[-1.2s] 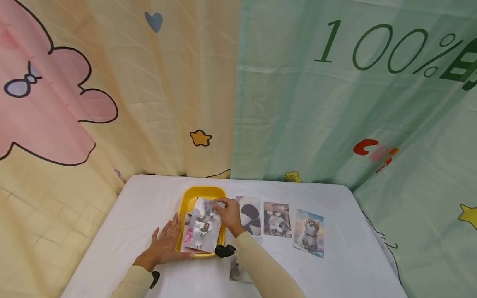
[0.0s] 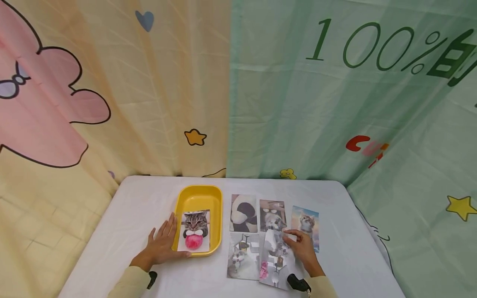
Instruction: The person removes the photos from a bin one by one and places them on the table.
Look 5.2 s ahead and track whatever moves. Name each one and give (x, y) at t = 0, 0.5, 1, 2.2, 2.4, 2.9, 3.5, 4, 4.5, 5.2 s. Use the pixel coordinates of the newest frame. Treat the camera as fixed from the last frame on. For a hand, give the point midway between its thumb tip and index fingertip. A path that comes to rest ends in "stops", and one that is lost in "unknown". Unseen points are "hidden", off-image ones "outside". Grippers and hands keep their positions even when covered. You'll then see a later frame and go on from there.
photo of tabby cat with pink ball: (195, 231) (195, 231) (195, 231) (195, 231) (194, 230) (194, 229) (193, 229) (193, 231) (194, 227) (206, 221)
right hand: (281, 236) (282, 244) (283, 238) (198, 213) (194, 212) (192, 214) (194, 217) (194, 215) (193, 212) (214, 204)

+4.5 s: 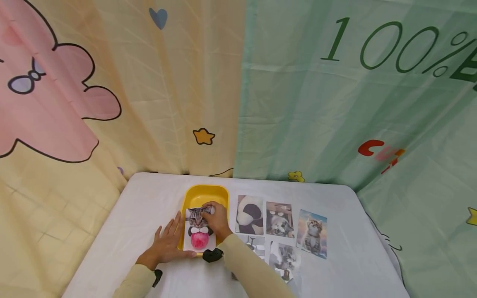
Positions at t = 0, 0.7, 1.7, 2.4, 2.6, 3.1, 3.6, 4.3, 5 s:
photo of tabby cat with pink ball: (200, 229) (212, 223) (305, 266) (323, 285) stops
right hand: (199, 211) (220, 204) (308, 244) (324, 263) (328, 259) (284, 234) (230, 217) (204, 212) (202, 213)

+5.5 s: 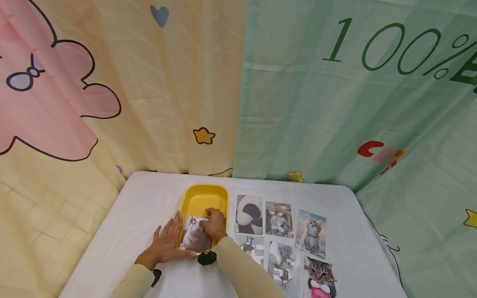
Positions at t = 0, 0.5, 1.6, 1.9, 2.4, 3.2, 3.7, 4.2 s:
white hamster photo: (196, 234) (196, 232) (225, 221) (250, 225) (298, 238) (351, 266) (356, 274) (355, 275)
right hand: (200, 218) (197, 217) (235, 206) (258, 210) (305, 222) (352, 251) (358, 258) (361, 256)

